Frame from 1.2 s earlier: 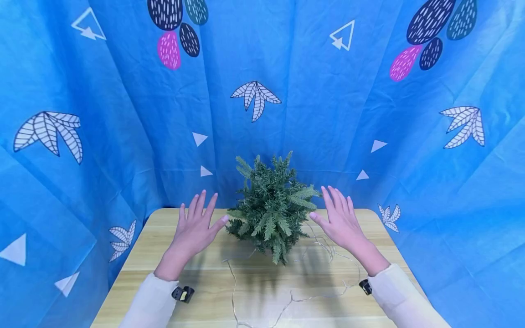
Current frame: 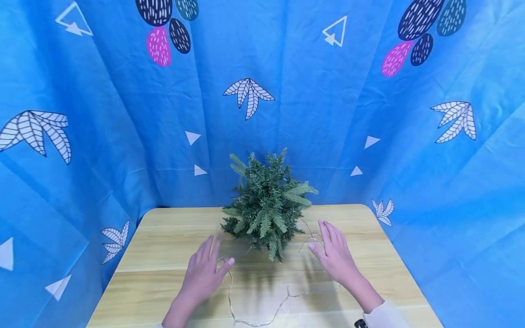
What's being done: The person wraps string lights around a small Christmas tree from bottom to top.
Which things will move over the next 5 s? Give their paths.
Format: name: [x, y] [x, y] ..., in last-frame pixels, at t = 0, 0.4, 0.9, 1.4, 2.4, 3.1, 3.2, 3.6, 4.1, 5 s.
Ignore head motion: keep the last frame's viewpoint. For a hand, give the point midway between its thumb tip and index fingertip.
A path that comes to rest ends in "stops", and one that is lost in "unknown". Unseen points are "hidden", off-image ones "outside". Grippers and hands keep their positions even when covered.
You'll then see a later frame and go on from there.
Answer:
white string lights: [289, 295] [289, 295] [289, 295] [289, 295] [283, 314] [288, 286] [289, 287] [289, 287] [280, 300] [283, 285]
left hand: [221, 249] [234, 268] [238, 280] [247, 299] [252, 325] [264, 318] [265, 317] [265, 318] [262, 319] [236, 304]
right hand: [312, 232] [302, 252] [292, 277] [284, 291] [286, 309] [270, 319] [270, 319] [273, 313] [280, 300] [295, 282]

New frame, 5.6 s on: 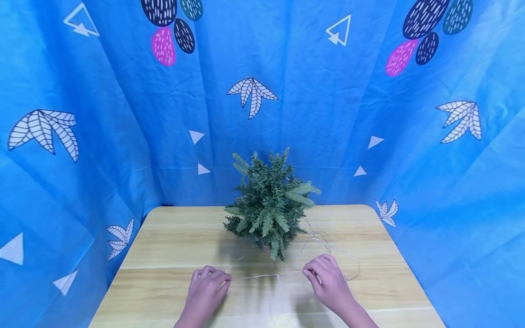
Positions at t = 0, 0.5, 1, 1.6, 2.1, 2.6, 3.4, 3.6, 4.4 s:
white string lights: [277, 274] [275, 267] [269, 262] [267, 256] [269, 249] [271, 245] [284, 241] [286, 240] [301, 242]
left hand: [227, 284] [220, 264] [215, 241] [217, 230] [219, 225] [223, 219] [227, 221] [228, 224] [288, 248]
right hand: [300, 272] [299, 269] [292, 272] [289, 267] [292, 260] [294, 255] [308, 244] stops

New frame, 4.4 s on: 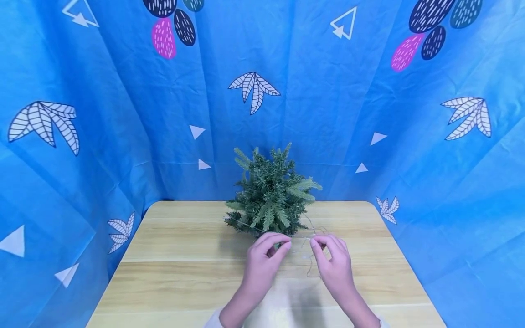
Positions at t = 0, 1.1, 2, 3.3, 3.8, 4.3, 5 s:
white string lights: [302, 239] [318, 239] [327, 242] [343, 235] [339, 226] [348, 232] [351, 229]
left hand: [289, 244] [313, 238] [313, 228] [338, 230] [331, 221] [341, 217] [353, 228]
right hand: [308, 243] [318, 242] [342, 250] [347, 244] [356, 242] [355, 233] [353, 232]

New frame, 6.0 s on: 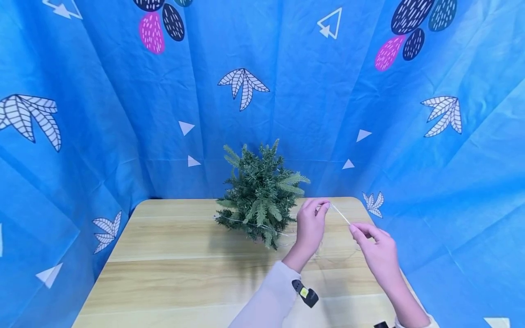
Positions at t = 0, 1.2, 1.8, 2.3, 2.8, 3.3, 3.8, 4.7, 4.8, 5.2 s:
white string lights: [339, 213] [336, 197] [336, 190] [335, 185] [335, 175] [332, 171] [333, 174] [338, 163] stops
left hand: [328, 203] [332, 192] [333, 185] [330, 178] [331, 168] [331, 167] [328, 162] [334, 161] [337, 160] [338, 159]
right hand: [348, 227] [337, 195] [335, 196] [338, 194] [335, 178] [331, 176] [331, 181] [337, 167] stops

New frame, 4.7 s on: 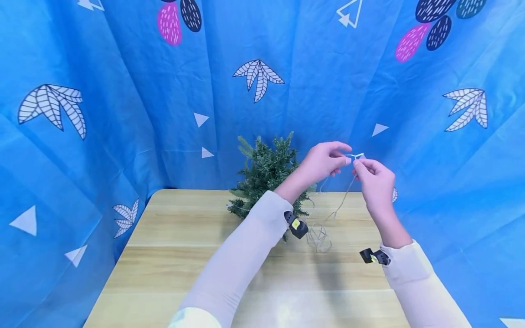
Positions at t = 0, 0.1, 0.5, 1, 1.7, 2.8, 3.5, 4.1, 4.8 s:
white string lights: [354, 158] [354, 157] [354, 157] [350, 154] [346, 160] [336, 168] [332, 166] [336, 172] [333, 153]
left hand: [349, 155] [352, 154] [353, 153] [347, 151] [345, 147] [337, 142] [331, 137] [337, 143] [329, 121]
right hand: [352, 161] [351, 160] [350, 159] [347, 160] [344, 151] [335, 148] [334, 155] [335, 148] [331, 161]

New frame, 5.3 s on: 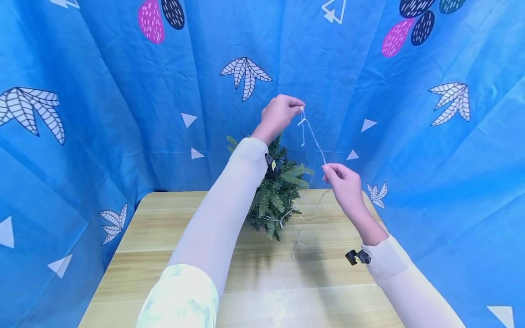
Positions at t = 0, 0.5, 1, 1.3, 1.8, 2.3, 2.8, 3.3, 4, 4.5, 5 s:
white string lights: [317, 146] [312, 144] [307, 148] [300, 152] [295, 155] [291, 159] [285, 161] [278, 160] [266, 161] [253, 173] [244, 190]
left hand: [302, 106] [289, 90] [275, 101] [265, 104] [250, 96] [238, 96] [231, 110] [225, 119] [215, 118] [212, 129] [210, 143]
right hand: [320, 167] [319, 169] [317, 170] [315, 173] [310, 182] [307, 182] [303, 184] [297, 180] [289, 183] [270, 197] [259, 216]

